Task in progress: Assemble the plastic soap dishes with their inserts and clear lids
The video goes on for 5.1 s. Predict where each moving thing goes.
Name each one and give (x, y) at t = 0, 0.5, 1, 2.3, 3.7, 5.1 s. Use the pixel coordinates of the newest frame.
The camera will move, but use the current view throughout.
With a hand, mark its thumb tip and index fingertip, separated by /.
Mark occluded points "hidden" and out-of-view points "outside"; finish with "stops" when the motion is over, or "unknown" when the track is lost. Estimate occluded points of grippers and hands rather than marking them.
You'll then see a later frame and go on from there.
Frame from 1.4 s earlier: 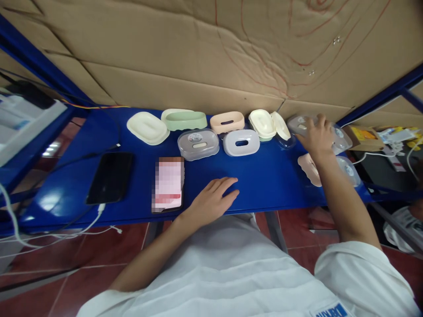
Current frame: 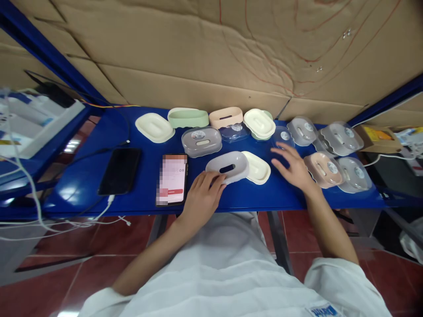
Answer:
lavender soap dish body: (227, 167) (234, 163) (225, 166) (230, 188) (307, 126) (307, 126)
cream soap dish insert: (256, 168) (256, 168) (236, 192) hidden hidden hidden
clear plastic lid: (283, 137) (278, 148) (277, 150) (228, 184) (308, 120) (308, 120)
peach soap dish body: (226, 117) (226, 117) (226, 117) (226, 117) (226, 117) (228, 181)
cream soap dish insert: (259, 122) (259, 122) (259, 122) (259, 122) (256, 121) (228, 183)
left hand: (224, 185)/(226, 177) (225, 177)/(232, 171) (218, 184)/(223, 176) (229, 204)/(219, 171) (225, 201)/(229, 187) (223, 199)/(229, 187)
right hand: (272, 161)/(271, 150) (274, 162)/(273, 150) (273, 163)/(276, 147) (245, 203)/(236, 186) (262, 136)/(266, 121) (244, 198)/(234, 194)

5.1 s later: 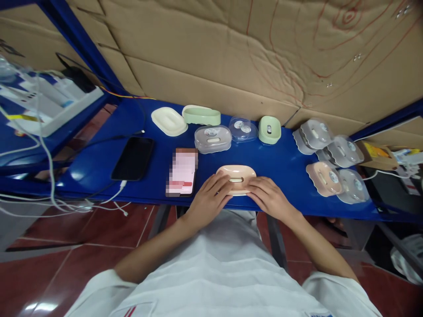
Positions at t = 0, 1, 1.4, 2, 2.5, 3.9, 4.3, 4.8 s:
peach soap dish body: (236, 179) (236, 181) (237, 184) (241, 184) (296, 155) (293, 155) stops
clear plastic lid: (243, 129) (245, 159) (237, 181) (242, 181) (297, 152) (294, 152) stops
green soap dish body: (270, 129) (270, 129) (270, 129) (270, 129) (270, 129) (236, 182) (235, 183) (238, 185)
green soap dish body: (202, 115) (202, 115) (202, 115) (202, 115) (202, 115) (202, 115) (218, 118) (255, 138)
left hand: (230, 196)/(236, 185) (230, 195)/(229, 171) (232, 198)/(227, 169) (232, 198)/(230, 172) (229, 196)/(234, 181) (231, 198)/(238, 189) (228, 197)/(234, 185) (231, 201)/(236, 197)
right hand: (250, 197)/(241, 192) (249, 173)/(248, 155) (241, 202)/(230, 192) (247, 200)/(238, 189) (270, 156)/(268, 141) (227, 130)/(218, 123) (229, 134)/(225, 127) (261, 149)/(257, 142)

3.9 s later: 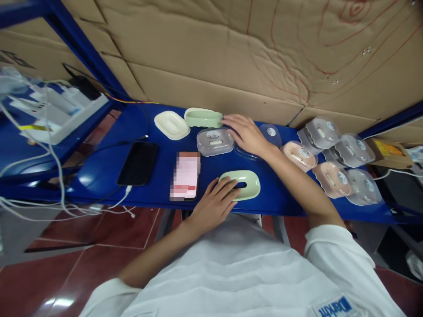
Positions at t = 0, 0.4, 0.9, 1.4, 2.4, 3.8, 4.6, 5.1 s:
green soap dish body: (240, 185) (238, 186) (241, 188) (239, 191) (242, 176) (240, 182) (240, 185) (246, 185)
green soap dish body: (204, 118) (219, 122) (258, 140) (245, 129) stops
cream soap dish insert: hidden (196, 117) (196, 117) (197, 116) (244, 188) (240, 183) hidden hidden
clear plastic lid: (247, 151) (247, 151) (247, 151) (247, 151) (247, 151) (248, 163) (241, 179) (247, 181)
left hand: (235, 202)/(241, 192) (231, 201)/(237, 189) (235, 205)/(240, 200) (233, 207)/(240, 202) (235, 194)/(241, 187) (237, 197)/(235, 172) (236, 198)/(236, 178) (236, 197)/(239, 176)
right hand: (229, 132)/(220, 126) (231, 137)/(227, 129) (265, 151)/(261, 144) (211, 122)/(211, 121) (265, 184)/(270, 162) (264, 175)/(258, 163) (254, 199)/(253, 189) (252, 198)/(251, 176)

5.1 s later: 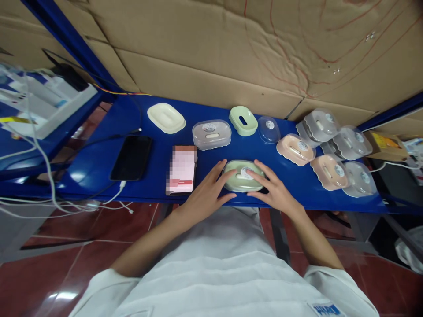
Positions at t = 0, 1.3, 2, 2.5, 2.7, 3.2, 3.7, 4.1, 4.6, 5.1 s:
green soap dish body: (243, 177) (212, 131) stops
green soap dish body: (243, 121) (260, 167) (246, 147) (244, 149) (244, 150) (244, 150) (244, 149) (241, 168) (238, 175) (240, 177)
cream soap dish insert: (166, 117) (169, 115) (236, 180) (238, 181) (235, 179) (236, 178) (237, 177) (239, 187) (238, 176) (240, 177)
clear plastic lid: (244, 173) (212, 127) stops
clear plastic lid: (269, 129) (269, 129) (269, 129) (269, 129) (269, 129) (267, 126) (263, 132) (263, 132) (262, 131) (244, 165)
left hand: (233, 190)/(236, 169) (177, 127)/(186, 122) (245, 202)/(248, 201) (233, 192)/(234, 192) (231, 193)/(231, 192) (231, 192)/(232, 190) (231, 190)/(233, 183) (230, 189)/(235, 172) (230, 191)/(235, 181) (231, 191)/(222, 160)
right hand: (250, 191)/(248, 168) (253, 184)/(255, 174) (258, 162)/(249, 152) (255, 164)/(247, 156) (261, 158)/(251, 147) (258, 133)/(264, 120) (252, 161)/(247, 156) (254, 181)/(243, 175) (261, 148)/(261, 132) (252, 174)/(246, 156)

